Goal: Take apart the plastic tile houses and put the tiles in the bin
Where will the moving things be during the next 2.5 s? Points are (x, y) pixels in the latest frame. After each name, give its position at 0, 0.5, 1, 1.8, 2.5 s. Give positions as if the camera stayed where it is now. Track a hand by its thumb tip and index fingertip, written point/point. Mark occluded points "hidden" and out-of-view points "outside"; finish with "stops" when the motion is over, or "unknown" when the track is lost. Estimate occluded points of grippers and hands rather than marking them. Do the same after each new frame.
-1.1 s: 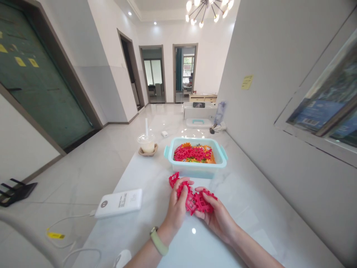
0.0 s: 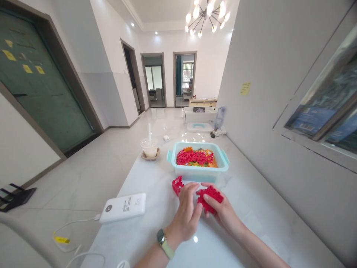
red interlocking plastic tiles: (210, 199) (202, 158) stops
small red plastic tile house: (178, 185) (184, 191) (205, 205) (200, 204) (198, 207)
left hand: (197, 201)/(197, 185) (188, 191)/(190, 186) (204, 204)/(211, 201) (198, 200)/(197, 193) (194, 193)/(193, 194)
right hand: (205, 191)/(202, 183) (207, 177)/(203, 173) (197, 207)/(194, 196) (208, 193)/(202, 188) (202, 195)/(196, 198)

